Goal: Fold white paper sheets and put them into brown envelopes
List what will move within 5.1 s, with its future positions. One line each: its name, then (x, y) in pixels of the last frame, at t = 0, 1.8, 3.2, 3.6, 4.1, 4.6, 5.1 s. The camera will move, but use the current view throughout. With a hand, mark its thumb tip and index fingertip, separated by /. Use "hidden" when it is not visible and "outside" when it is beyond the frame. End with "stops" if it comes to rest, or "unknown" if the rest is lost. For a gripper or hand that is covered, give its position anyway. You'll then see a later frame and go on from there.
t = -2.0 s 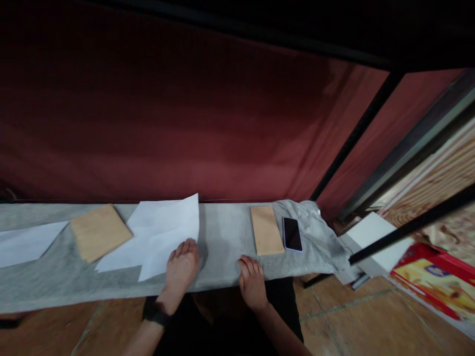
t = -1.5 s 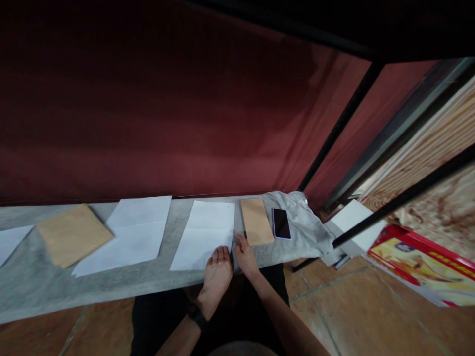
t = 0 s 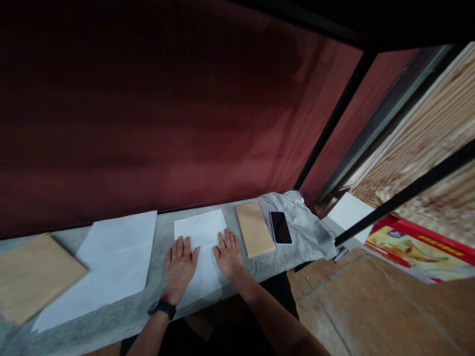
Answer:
left hand: (195, 252)/(188, 240) (178, 245)/(173, 238) (180, 274)/(173, 263) (183, 280)/(176, 264) (213, 264)/(208, 250) (201, 264)/(193, 251) (189, 270)/(178, 258)
right hand: (215, 249)/(219, 234) (225, 230)/(229, 226) (237, 259)/(234, 246) (213, 270)/(215, 254) (218, 264)/(216, 252) (213, 254)/(217, 239) (215, 254)/(220, 238)

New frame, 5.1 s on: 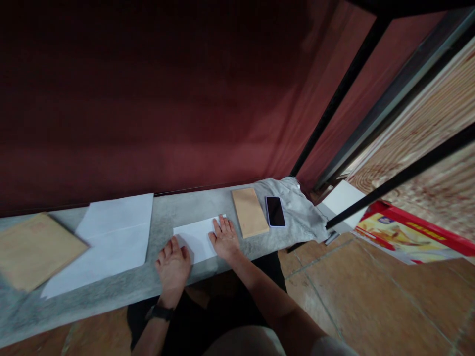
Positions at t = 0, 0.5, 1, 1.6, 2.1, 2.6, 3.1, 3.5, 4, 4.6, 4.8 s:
left hand: (185, 249)/(174, 238) (181, 243)/(175, 242) (184, 247)/(181, 250) (182, 251)/(179, 252) (175, 250)/(181, 250) (192, 247)/(189, 239) (180, 233)/(176, 226) (213, 239)/(215, 230) (208, 233)/(207, 223) (189, 258)/(193, 246) (187, 255)/(194, 246)
right hand: (210, 235)/(215, 221) (210, 235)/(215, 221) (208, 236)/(211, 223) (213, 257)/(219, 238) (207, 255)/(198, 246) (223, 233)/(220, 230) (223, 235)/(218, 234) (225, 257)/(214, 250) (226, 261)/(217, 247) (229, 250)/(218, 241) (228, 250)/(218, 240)

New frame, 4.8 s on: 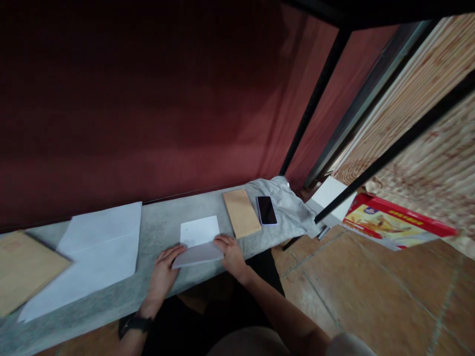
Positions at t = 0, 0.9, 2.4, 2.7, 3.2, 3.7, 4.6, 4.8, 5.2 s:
white paper sheet: (200, 244) (197, 235) (197, 235) (197, 236) (197, 236) (197, 234) (202, 227) (217, 223) (208, 227)
left hand: (179, 262)/(186, 252) (182, 250)/(179, 246) (184, 252)/(185, 247) (185, 252)/(186, 247) (185, 250)/(183, 243) (183, 249)/(179, 251) (180, 237)/(172, 238) (183, 239)/(166, 228) (204, 245)/(206, 229)
right hand: (221, 253)/(211, 243) (215, 238)/(218, 225) (199, 255)/(204, 238) (206, 252)/(212, 234) (205, 253)/(208, 236) (214, 244)/(215, 229) (220, 223)/(218, 226) (219, 221)/(215, 220) (207, 239)/(203, 238)

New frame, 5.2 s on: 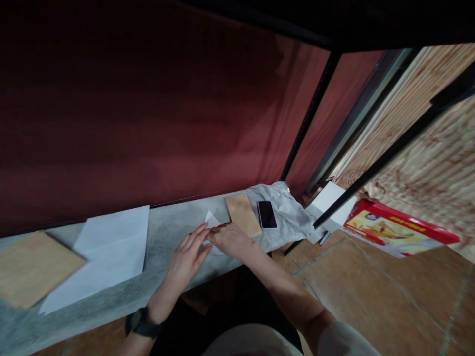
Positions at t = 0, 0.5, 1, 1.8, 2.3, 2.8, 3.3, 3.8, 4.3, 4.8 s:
white paper sheet: (212, 229) (198, 224) (202, 242) stops
left hand: (208, 246)/(210, 231) (186, 240)/(184, 240) (191, 260)/(193, 252) (190, 253)/(188, 256) (192, 250)/(188, 256) (191, 251)/(185, 254) (205, 248)/(201, 236) (200, 249)/(197, 237) (195, 249)/(186, 238) (199, 256)/(191, 243)
right hand: (211, 240)/(207, 240) (225, 230)/(221, 219) (225, 252)/(214, 249) (219, 245)/(219, 240) (211, 250)/(210, 238) (207, 256)/(208, 241) (210, 253)/(211, 239) (201, 246)/(206, 232) (209, 244)/(214, 229) (209, 244)/(214, 229)

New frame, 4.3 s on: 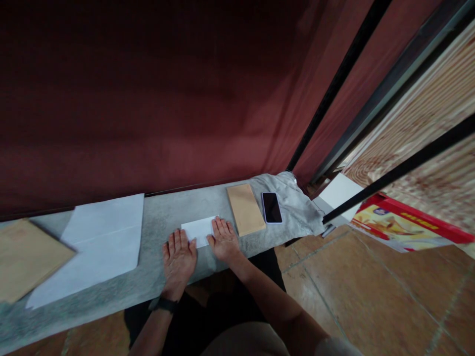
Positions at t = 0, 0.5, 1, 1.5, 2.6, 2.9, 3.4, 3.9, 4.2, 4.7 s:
left hand: (194, 242)/(184, 231) (198, 250)/(190, 236) (189, 239)/(187, 235) (188, 230)/(189, 229) (190, 238)/(191, 224) (211, 243)/(211, 229) (221, 232)/(220, 219) (209, 249)/(208, 233) (205, 254)/(208, 239) (203, 269)/(205, 250)
right hand: (209, 237)/(214, 221) (209, 237)/(215, 221) (209, 236)/(215, 221) (203, 246)/(202, 229) (222, 236)/(221, 227) (216, 241)/(214, 231) (217, 255)/(220, 238) (217, 251)/(218, 237) (208, 238)/(211, 224) (216, 263)/(218, 244)

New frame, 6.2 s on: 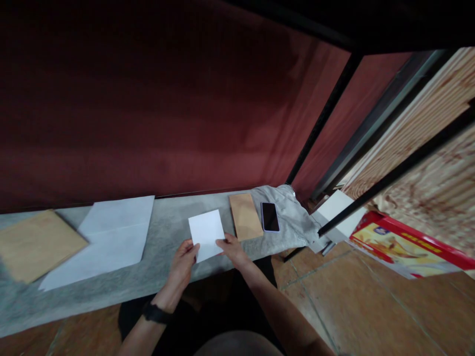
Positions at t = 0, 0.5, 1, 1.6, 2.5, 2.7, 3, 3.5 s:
left hand: (201, 244)/(198, 244) (193, 243)/(191, 245) (194, 245)/(191, 244) (209, 246)/(204, 234) (198, 249)/(193, 235) (197, 248)/(192, 235) (200, 250)/(195, 236) (195, 253)/(193, 238)
right hand: (215, 237)/(215, 239) (223, 232)/(221, 225) (208, 257)/(210, 242) (212, 254)/(213, 241) (210, 241)/(217, 226) stops

